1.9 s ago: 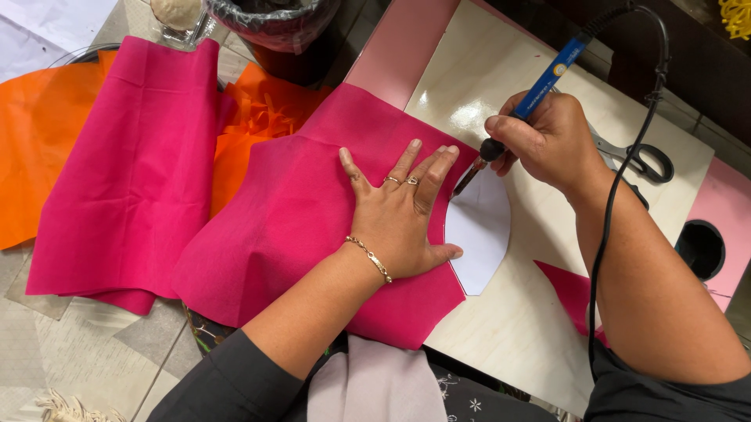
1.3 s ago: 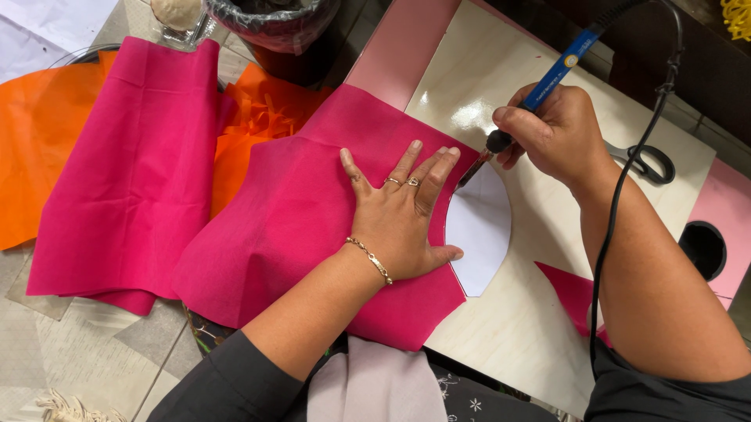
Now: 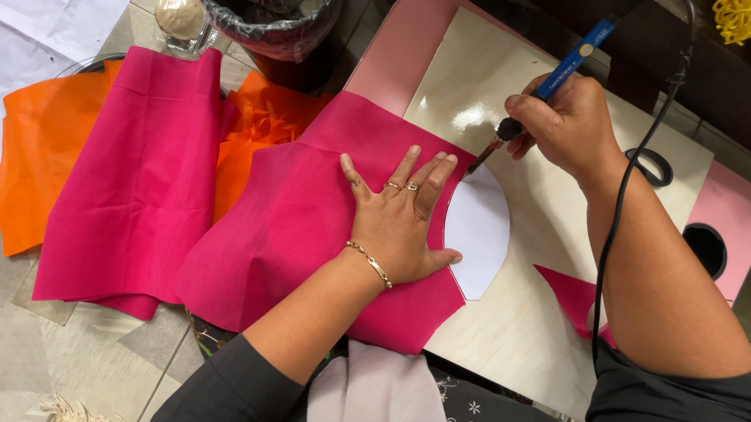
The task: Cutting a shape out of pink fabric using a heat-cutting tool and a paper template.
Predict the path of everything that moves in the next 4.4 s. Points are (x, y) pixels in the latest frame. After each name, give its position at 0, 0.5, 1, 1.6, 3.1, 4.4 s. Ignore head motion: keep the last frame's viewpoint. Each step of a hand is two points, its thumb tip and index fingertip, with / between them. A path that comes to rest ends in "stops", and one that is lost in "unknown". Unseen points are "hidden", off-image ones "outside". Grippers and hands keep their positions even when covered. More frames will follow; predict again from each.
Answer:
blue soldering iron: (540, 94) (545, 91) (563, 84) outside (725, 393) (744, 381)
left hand: (458, 258)/(452, 156) (459, 259)/(450, 160) (459, 259)/(449, 159) (469, 258)/(459, 167) (473, 269)/(460, 174) (449, 257)/(449, 192)
right hand: (511, 104)/(515, 126) (519, 99)/(521, 120) (537, 89)/(539, 111) outside (741, 387)/(748, 370) (479, 263)/(538, 198)

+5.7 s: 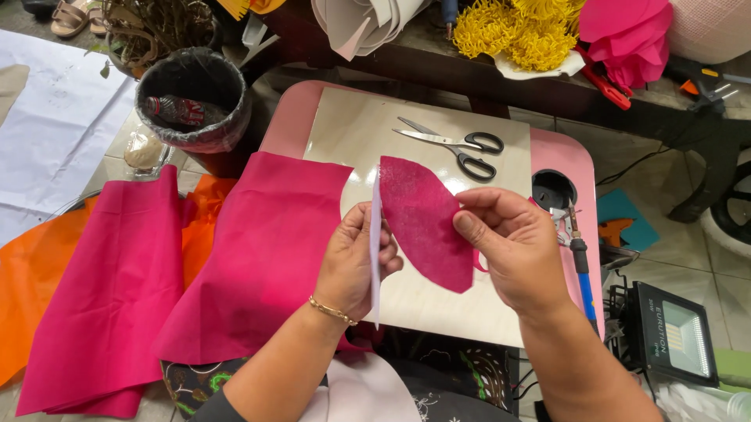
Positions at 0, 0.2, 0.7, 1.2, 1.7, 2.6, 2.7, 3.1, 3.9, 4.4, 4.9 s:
white paper petal template: (375, 240) (355, 271) (294, 267) (272, 271) (350, 258) (525, 250) (525, 259) (547, 290) (391, 241) stops
large pink fabric sheet with cut edge: (264, 258) (264, 258) (264, 258) (264, 258) (264, 258) (294, 249) (299, 243) (321, 211) (317, 217) stops
pink fabric petal: (425, 223) (453, 232) (538, 128) outside (626, 35) (626, 35) (626, 35) (626, 35) hidden hidden hidden
jagged pink fabric scrap: (479, 260) (479, 260) (479, 260) (479, 260) (479, 260) (479, 260) (479, 260) (479, 260) (479, 260) (457, 326) (420, 341)
left hand: (372, 209)/(388, 213) (353, 213)/(378, 211) (301, 239)/(307, 235) (253, 265)/(250, 253) (326, 254)/(315, 233) (376, 258)/(353, 215) (381, 242)/(354, 203) (378, 199)/(359, 163) (380, 279)/(388, 248) stops
right hand: (459, 217)/(459, 200) (472, 200)/(473, 177) (569, 116)/(568, 98) outside (460, 188)/(458, 150) (526, 276)/(539, 253) (530, 285)/(543, 262) (553, 318)/(565, 294) (423, 250)/(419, 234) (449, 359)/(433, 364) (418, 359)/(415, 340)

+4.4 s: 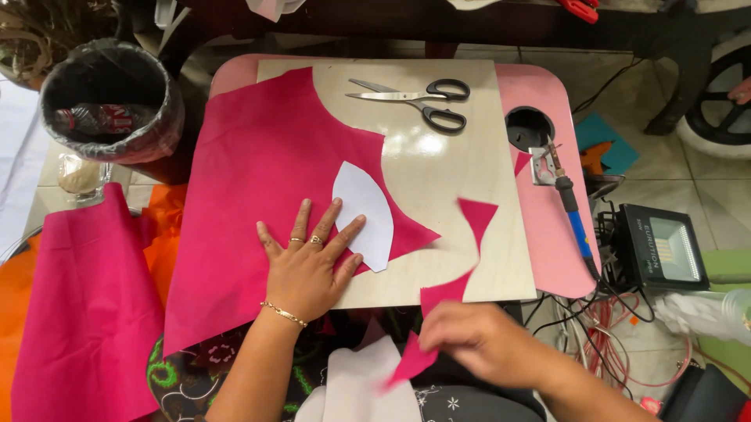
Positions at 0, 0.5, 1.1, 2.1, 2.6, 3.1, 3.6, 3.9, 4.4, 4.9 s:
white paper petal template: (363, 215) (363, 215) (363, 215) (391, 222) (382, 218) (385, 217) stops
jagged pink fabric scrap: (447, 293) (413, 312) (371, 329) stops
left hand: (359, 257)/(361, 221) (358, 261)/(363, 225) (360, 266)/(364, 230) (381, 255)/(380, 208) (395, 253)/(386, 198) (405, 260)/(391, 197) (406, 260)/(395, 199) stops
right hand: (444, 330)/(428, 339) (412, 335)/(406, 316) (419, 301)/(419, 275) (435, 259)/(431, 249) (436, 258)/(432, 246) (437, 257)/(434, 247) (440, 256)/(437, 243) (440, 256)/(435, 240) (440, 257)/(435, 242) (448, 255)/(448, 242)

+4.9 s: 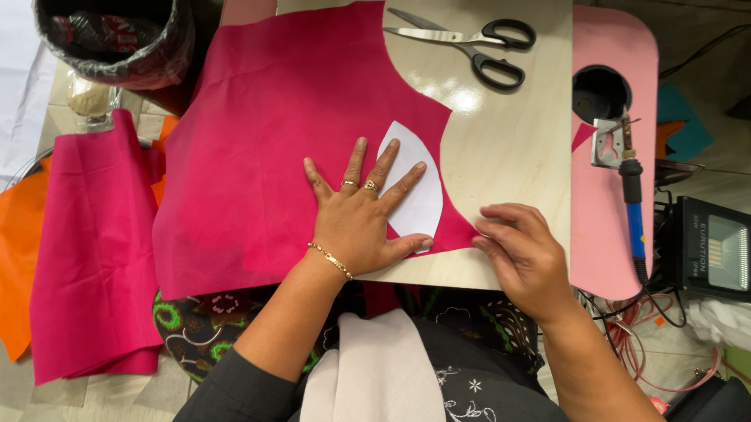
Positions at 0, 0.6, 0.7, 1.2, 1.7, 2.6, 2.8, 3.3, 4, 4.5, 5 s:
blue soldering iron: (634, 199) (634, 199) (634, 199) (632, 209) (597, 190) (517, 145) (494, 149) (481, 149) stops
left hand: (430, 243)/(424, 167) (431, 243)/(423, 167) (430, 244)/(421, 168) (432, 243)/(418, 166) (431, 250)/(401, 150) (437, 250)/(407, 137) stops
right hand: (478, 239)/(480, 224) (664, 229)/(635, 216) (654, 222)/(615, 220) (650, 231)/(622, 228) (740, 269)/(724, 242) (504, 156)/(519, 142) (486, 159)/(498, 147) (476, 160)/(488, 150) stops

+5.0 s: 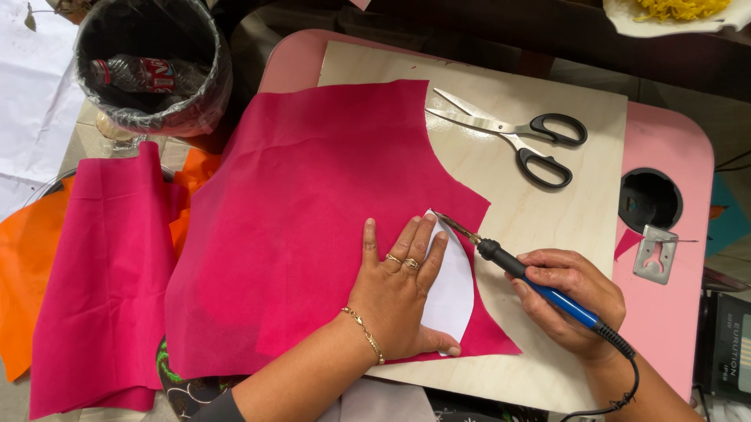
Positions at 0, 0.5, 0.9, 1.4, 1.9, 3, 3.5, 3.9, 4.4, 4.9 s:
blue soldering iron: (523, 272) (527, 277) (532, 281) (535, 286) (539, 288) (546, 303) (548, 311) (552, 320) (554, 331) (555, 345)
left hand: (462, 356)/(444, 232) (462, 353)/(444, 232) (462, 353)/(444, 232) (462, 353)/(444, 232) (463, 351)/(445, 233) (464, 350)/(449, 234) (462, 349)/(455, 241) (462, 349)/(459, 244) (462, 349)/(458, 245) (462, 323)/(460, 248)
right hand: (515, 282)/(531, 278) (517, 287)/(534, 282) (522, 290)/(539, 288) (526, 297)/(542, 293) (531, 300)/(543, 294) (536, 313)/(548, 305) (540, 322)/(550, 314) (542, 330)/(554, 322) (543, 343)/(555, 333) (543, 354)/(553, 345)

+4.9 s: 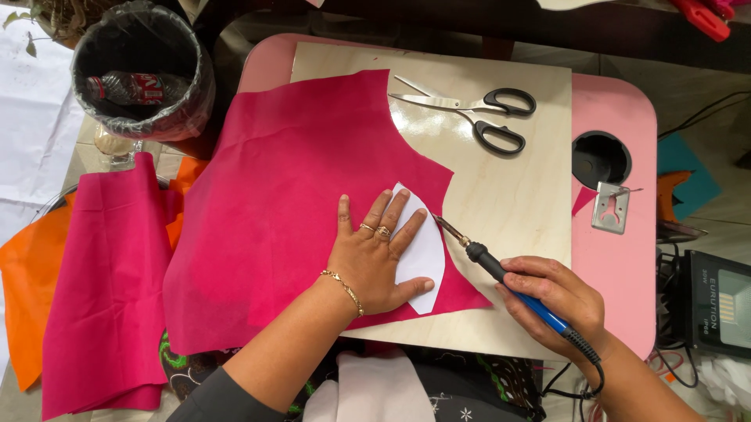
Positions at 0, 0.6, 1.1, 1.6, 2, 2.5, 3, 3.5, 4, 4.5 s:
blue soldering iron: (507, 280) (509, 291) (509, 299) (509, 307) (509, 313) (506, 317) (505, 324) (501, 320) (498, 321) (497, 325)
right hand: (499, 291)/(505, 279) (499, 302)/(506, 291) (498, 309)/(506, 298) (501, 319)/(507, 308) (499, 322)/(503, 313) (498, 319)/(498, 316) (497, 326)/(497, 323) (491, 321)/(493, 317) (491, 323)/(493, 318) (489, 329)/(490, 324)

